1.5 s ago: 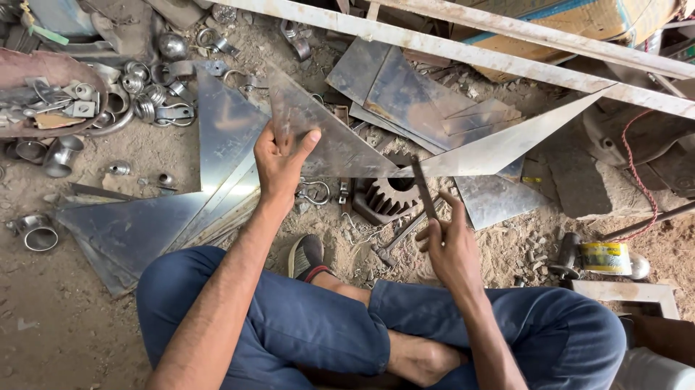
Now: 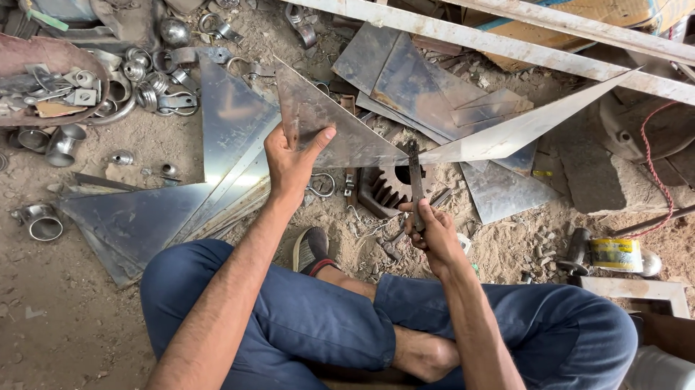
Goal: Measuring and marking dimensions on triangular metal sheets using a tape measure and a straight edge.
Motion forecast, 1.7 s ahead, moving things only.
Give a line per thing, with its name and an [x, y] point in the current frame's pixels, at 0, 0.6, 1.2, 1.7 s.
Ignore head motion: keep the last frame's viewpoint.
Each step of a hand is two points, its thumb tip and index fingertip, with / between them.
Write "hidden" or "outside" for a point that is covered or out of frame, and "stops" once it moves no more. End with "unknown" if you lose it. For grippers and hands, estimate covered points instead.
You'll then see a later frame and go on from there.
dark flat metal bar: [416, 184] [474, 160] [461, 176] [485, 166]
right hand: [425, 202]/[403, 210] [481, 187]/[464, 192] [469, 196]/[455, 213] [500, 181]/[488, 185]

